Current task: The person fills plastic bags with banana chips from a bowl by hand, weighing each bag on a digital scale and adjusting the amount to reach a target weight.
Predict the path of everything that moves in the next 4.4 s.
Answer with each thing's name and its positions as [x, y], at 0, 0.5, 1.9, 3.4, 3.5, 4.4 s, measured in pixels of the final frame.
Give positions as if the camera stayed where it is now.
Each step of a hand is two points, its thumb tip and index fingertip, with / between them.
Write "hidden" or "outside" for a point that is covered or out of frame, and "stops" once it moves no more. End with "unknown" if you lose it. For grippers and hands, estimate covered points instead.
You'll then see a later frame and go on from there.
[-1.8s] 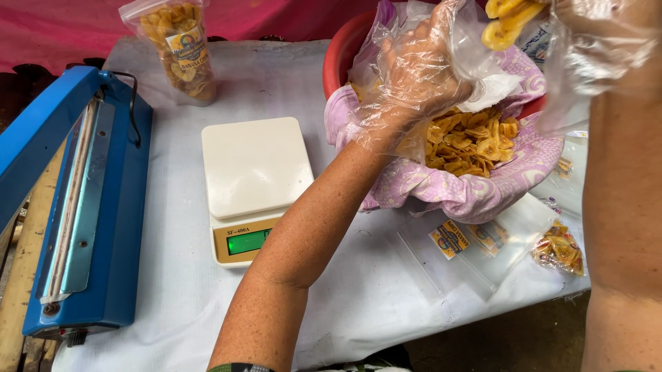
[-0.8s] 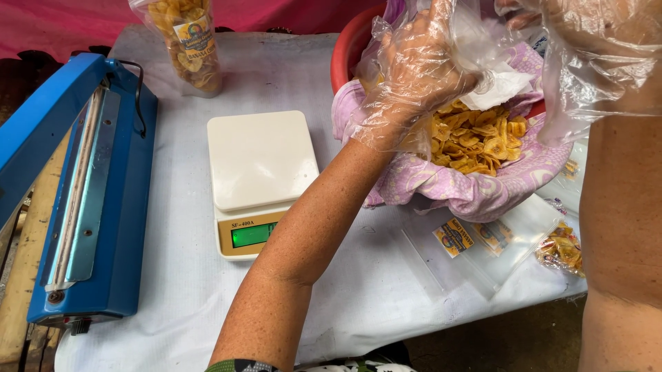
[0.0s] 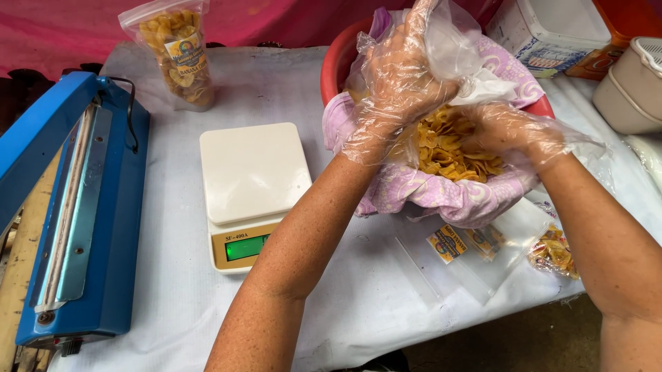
left hand: [456, 79]/outside [457, 79]/outside [460, 96]/[449, 0] [466, 95]/outside [463, 90]/outside [459, 73]/outside
right hand: [467, 150]/[447, 117] [439, 122]/[441, 114] [546, 20]/[538, 15] unknown

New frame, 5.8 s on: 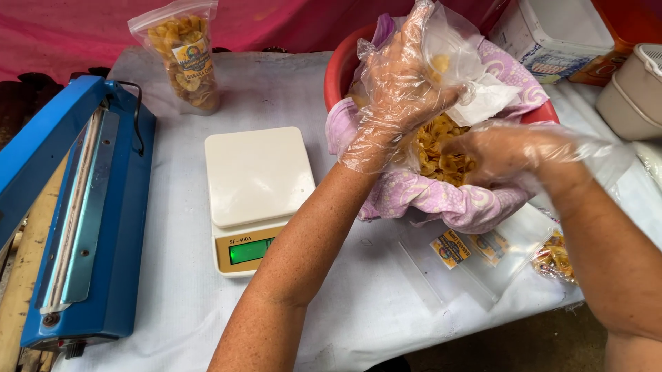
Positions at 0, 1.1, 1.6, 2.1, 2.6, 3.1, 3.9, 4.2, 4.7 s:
clear labeled zip bag for banana chips: [443, 62] [446, 63] [443, 62] [441, 68] [442, 64] [443, 64] [446, 57] [446, 60] [406, 93]
handful of banana chips: hidden hidden hidden hidden [481, 119] [506, 96] [476, 29] hidden hidden
left hand: [461, 87]/outside [460, 88]/[432, 1] [459, 92]/[430, 4] [459, 88]/[425, 2] [456, 89]/[429, 1] [457, 94]/[430, 4] [461, 99]/[431, 3] [460, 95]/[427, 1] [464, 46]/[443, 1]
right hand: [469, 179]/[448, 140] [502, 94]/[487, 89] [502, 10]/[486, 18] [432, 189]/[416, 155] [481, 117]/[471, 100] [521, 79]/[497, 79] [472, 29]/[482, 15] [488, 15]/[496, 14] [458, 192]/[450, 158]

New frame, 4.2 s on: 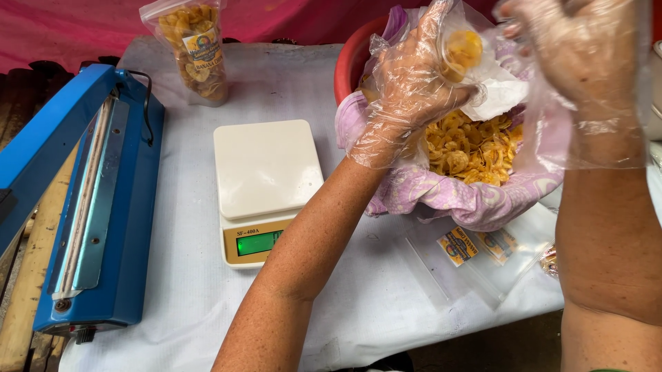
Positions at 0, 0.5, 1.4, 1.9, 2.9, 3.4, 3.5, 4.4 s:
clear labeled zip bag for banana chips: [460, 57] [418, 90] [461, 91] [470, 84] [502, 68] [509, 57] [508, 55] [490, 49]
left hand: [474, 93]/outside [480, 44]/outside [514, 69]/outside [429, 137]/[423, 86] [553, 60]/outside [442, 91]/[437, 73] [449, 113]/[448, 87] [442, 98]/[440, 95]
right hand: [507, 11]/[515, 10] [468, 191]/[461, 157] [449, 112]/[449, 58] [457, 121]/[456, 69] [477, 77]/[482, 41] [544, 13]/[535, 1] [543, 11]/[532, 0] [522, 9]/outside

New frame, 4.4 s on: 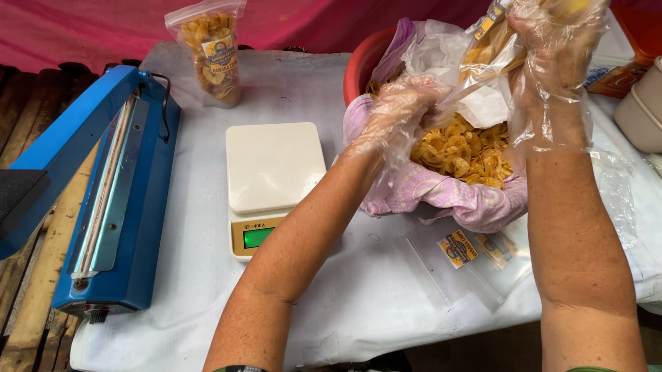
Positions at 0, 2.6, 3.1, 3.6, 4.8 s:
clear labeled zip bag for banana chips: [491, 50] [500, 55] [516, 54] [488, 110] [406, 63]
left hand: [444, 96]/[442, 93] [434, 73]/[437, 76] [443, 81]/[446, 87] [449, 66]/[416, 28] [446, 64]/outside

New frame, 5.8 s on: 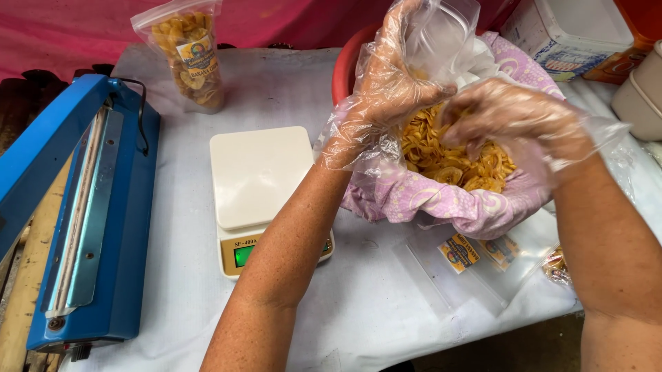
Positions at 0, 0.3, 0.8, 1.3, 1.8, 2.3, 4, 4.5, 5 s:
clear labeled zip bag for banana chips: [429, 60] [446, 63] [449, 64] [453, 63] [456, 63] [452, 62] [429, 52] [445, 59] [437, 64]
handful of banana chips: hidden [530, 49] outside [510, 9] hidden hidden hidden hidden hidden
handful of banana chips: hidden hidden hidden hidden hidden hidden [451, 147] [534, 26] hidden
left hand: [454, 90]/[419, 0] [456, 102]/[436, 10] [459, 105]/[434, 12] [477, 99]/[449, 22] [473, 103]/[447, 26] [471, 94]/[440, 21] [448, 82]/[412, 8] [457, 95]/[433, 18] [452, 98]/[428, 16]
right hand: [454, 144]/[446, 133] [523, 72]/[509, 67] [510, 31]/[504, 18] [490, 33]/[488, 23] [502, 58]/[488, 44] [472, 99]/[469, 97] [452, 158]/[438, 144] [615, 34]/[602, 24] unknown

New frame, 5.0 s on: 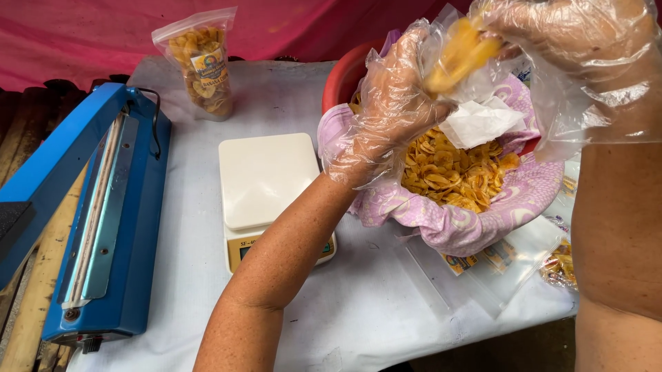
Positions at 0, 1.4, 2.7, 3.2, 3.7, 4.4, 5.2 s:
clear labeled zip bag for banana chips: [437, 74] [398, 97] [414, 97] [419, 97] [424, 101] [427, 96] [427, 90]
handful of banana chips: hidden hidden [493, 14] [472, 25] hidden hidden hidden
left hand: [451, 106]/[427, 29] [385, 62]/[394, 8] [425, 120]/[443, 40] [428, 120]/[443, 45] [425, 118]/[439, 40] [400, 62]/[401, 66] [369, 75]/[365, 76]

